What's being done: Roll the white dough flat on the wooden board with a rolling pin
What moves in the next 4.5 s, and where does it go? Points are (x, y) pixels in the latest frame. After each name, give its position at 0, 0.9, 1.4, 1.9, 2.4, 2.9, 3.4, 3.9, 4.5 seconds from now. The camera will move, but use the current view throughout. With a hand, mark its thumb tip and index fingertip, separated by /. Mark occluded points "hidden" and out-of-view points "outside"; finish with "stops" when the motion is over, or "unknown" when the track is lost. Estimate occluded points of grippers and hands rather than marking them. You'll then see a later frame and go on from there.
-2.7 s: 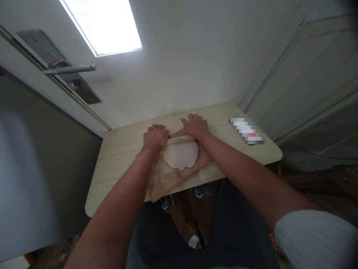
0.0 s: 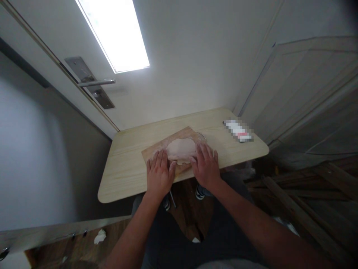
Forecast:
pale rolling pin: (180, 156) (183, 151) (182, 149) (183, 148) (183, 147) (183, 145) stops
left hand: (175, 163)/(168, 151) (177, 144)/(175, 139) (178, 147)/(176, 139) (179, 145)/(177, 137) (178, 141)/(178, 135) (178, 138)/(176, 135) (176, 135)/(174, 136) (175, 133)/(173, 136) (175, 130)/(173, 135)
right hand: (192, 158)/(195, 144) (193, 149)/(193, 144) (185, 141)/(191, 133) (188, 140)/(192, 133) (188, 133)/(191, 131) (188, 130)/(192, 133) (186, 127)/(191, 131) (186, 125)/(191, 129) (184, 123)/(190, 127)

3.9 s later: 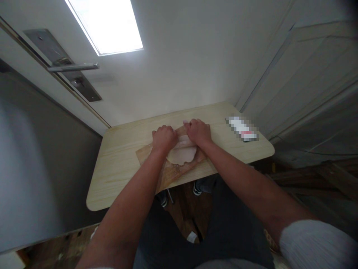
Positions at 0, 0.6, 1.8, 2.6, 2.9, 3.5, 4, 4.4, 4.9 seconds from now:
left hand: (174, 131)/(172, 134) (173, 128)/(171, 132) (172, 129)/(170, 132) (175, 131)/(172, 133) (174, 129)/(171, 133) (173, 125)/(170, 131) (174, 121)/(169, 128) (174, 119)/(169, 126) (174, 118)/(168, 124)
right hand: (186, 122)/(191, 127) (183, 120)/(190, 124) (187, 129)/(191, 129) (186, 126)/(191, 126) (185, 124)/(191, 125) (184, 119)/(191, 123) (182, 117)/(190, 123) (182, 115)/(189, 121) (181, 114)/(189, 118)

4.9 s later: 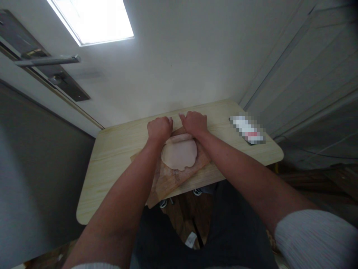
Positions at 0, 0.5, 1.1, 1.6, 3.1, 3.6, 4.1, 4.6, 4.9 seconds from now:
left hand: (172, 119)/(166, 125) (172, 119)/(166, 126) (171, 125)/(168, 129) (172, 129)/(169, 131) (174, 138)/(168, 136) (173, 135)/(167, 136) (173, 132)/(167, 135) (172, 129)/(166, 134) (170, 128)/(165, 132)
right hand: (180, 114)/(189, 118) (181, 115)/(189, 119) (183, 119)/(191, 119) (182, 123)/(190, 121) (187, 131)/(193, 130) (183, 127)/(193, 126) (182, 124)/(192, 125) (181, 121)/(191, 125) (181, 118)/(190, 124)

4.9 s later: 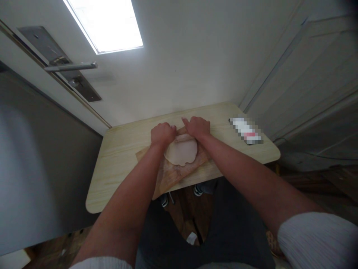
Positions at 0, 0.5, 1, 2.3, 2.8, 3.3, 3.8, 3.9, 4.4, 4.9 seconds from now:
pale rolling pin: (181, 138) (181, 136) (181, 137) (183, 140) (185, 143) (185, 145) (187, 146) (186, 146) (184, 142) (183, 140)
left hand: (173, 127)/(168, 131) (172, 123)/(168, 127) (172, 123)/(168, 127) (177, 138)/(172, 133) (179, 144)/(173, 139) (181, 149)/(173, 141) (182, 155)/(174, 144) (181, 152)/(173, 142) (179, 142)/(172, 133) (177, 135)/(172, 133)
right hand: (183, 118)/(192, 124) (182, 115)/(190, 121) (182, 116)/(190, 121) (188, 132)/(194, 128) (192, 137)/(197, 134) (194, 142)/(198, 137) (194, 144)/(200, 140) (194, 143)/(199, 138) (190, 136)/(194, 130) (188, 130)/(191, 125)

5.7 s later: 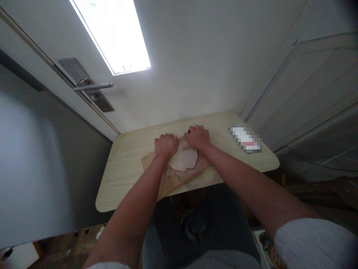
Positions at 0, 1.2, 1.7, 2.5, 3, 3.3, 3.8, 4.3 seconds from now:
left hand: (176, 137)/(173, 140) (174, 131)/(172, 136) (174, 129)/(171, 134) (174, 128)/(170, 133) (174, 131)/(171, 135) (174, 132)/(171, 133) (175, 135)/(173, 134) (177, 139)/(174, 134)
right hand: (188, 132)/(190, 132) (184, 127)/(189, 128) (184, 125)/(188, 127) (183, 126)/(188, 127) (184, 126)/(190, 125) (185, 127)/(190, 125) (186, 130)/(191, 127) (188, 133)/(191, 128)

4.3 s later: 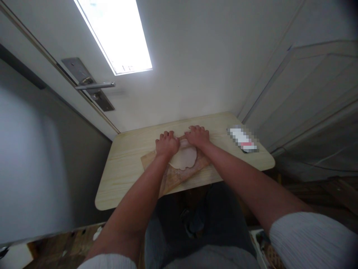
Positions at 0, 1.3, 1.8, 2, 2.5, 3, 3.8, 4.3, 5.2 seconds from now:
pale rolling pin: (183, 143) (189, 152) (187, 153) (186, 151) (185, 149) (184, 145) (183, 142) (184, 143) (187, 147)
left hand: (177, 139)/(174, 134) (184, 157)/(179, 148) (186, 160)/(183, 156) (185, 157)/(182, 147) (184, 148)/(181, 142) (181, 140)/(179, 135) (177, 130)/(175, 131) (178, 133)/(176, 133) (184, 144)/(180, 140)
right hand: (187, 133)/(191, 128) (195, 148)/(198, 145) (188, 146)/(193, 137) (189, 144)/(192, 135) (187, 137)/(190, 135) (186, 132)/(191, 133) (183, 123)/(189, 124) (184, 126)/(190, 125) (191, 139)/(193, 134)

